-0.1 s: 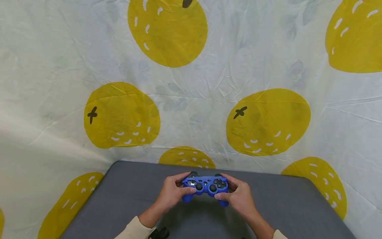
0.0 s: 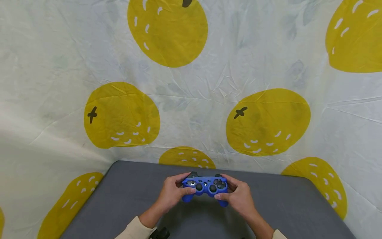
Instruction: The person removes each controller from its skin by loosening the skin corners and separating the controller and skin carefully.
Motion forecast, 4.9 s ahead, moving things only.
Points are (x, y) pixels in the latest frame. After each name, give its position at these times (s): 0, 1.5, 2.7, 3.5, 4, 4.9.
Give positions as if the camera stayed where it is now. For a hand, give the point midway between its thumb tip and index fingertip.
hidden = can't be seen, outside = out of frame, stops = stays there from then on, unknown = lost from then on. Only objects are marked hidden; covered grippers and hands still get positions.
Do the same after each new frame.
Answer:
black game controller: (205, 184) (203, 188) (203, 189) (202, 190) (203, 189) (204, 193)
blue silicone controller skin: (205, 187) (203, 191) (203, 192) (202, 193) (203, 192) (204, 196)
left hand: (198, 182) (196, 187) (196, 189) (195, 189) (197, 189) (197, 192)
right hand: (221, 186) (219, 191) (217, 193) (217, 193) (218, 192) (219, 196)

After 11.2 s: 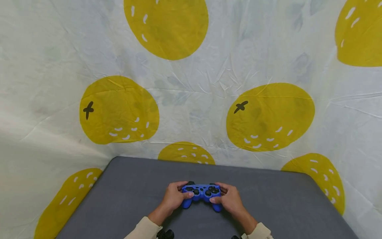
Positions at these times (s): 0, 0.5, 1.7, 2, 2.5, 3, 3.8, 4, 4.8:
left hand: (195, 189) (195, 189) (197, 176) (196, 174) unknown
right hand: (216, 193) (216, 193) (214, 178) (214, 174) unknown

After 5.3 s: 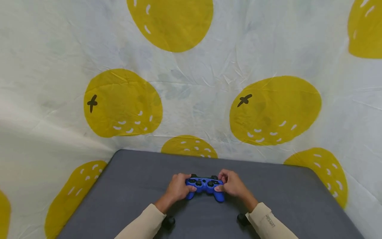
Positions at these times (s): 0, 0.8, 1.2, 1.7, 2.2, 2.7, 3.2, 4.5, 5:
right hand: (220, 187) (221, 185) (221, 189) (212, 184) (215, 181) (215, 188) (204, 179) (214, 182) (223, 194)

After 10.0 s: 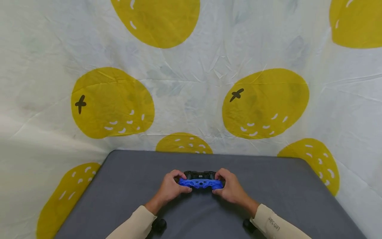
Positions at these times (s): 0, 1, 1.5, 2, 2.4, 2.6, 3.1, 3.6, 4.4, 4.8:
blue silicone controller skin: (201, 184) (200, 187) (199, 188) (198, 189) (199, 190) (199, 190) (200, 191) (201, 189) (205, 193) (203, 197)
left hand: (192, 186) (192, 189) (191, 189) (191, 189) (190, 190) (189, 190) (186, 191) (196, 190) (199, 189) (196, 188)
right hand: (217, 189) (218, 189) (220, 191) (219, 192) (218, 192) (218, 192) (218, 194) (216, 193) (212, 181) (211, 183)

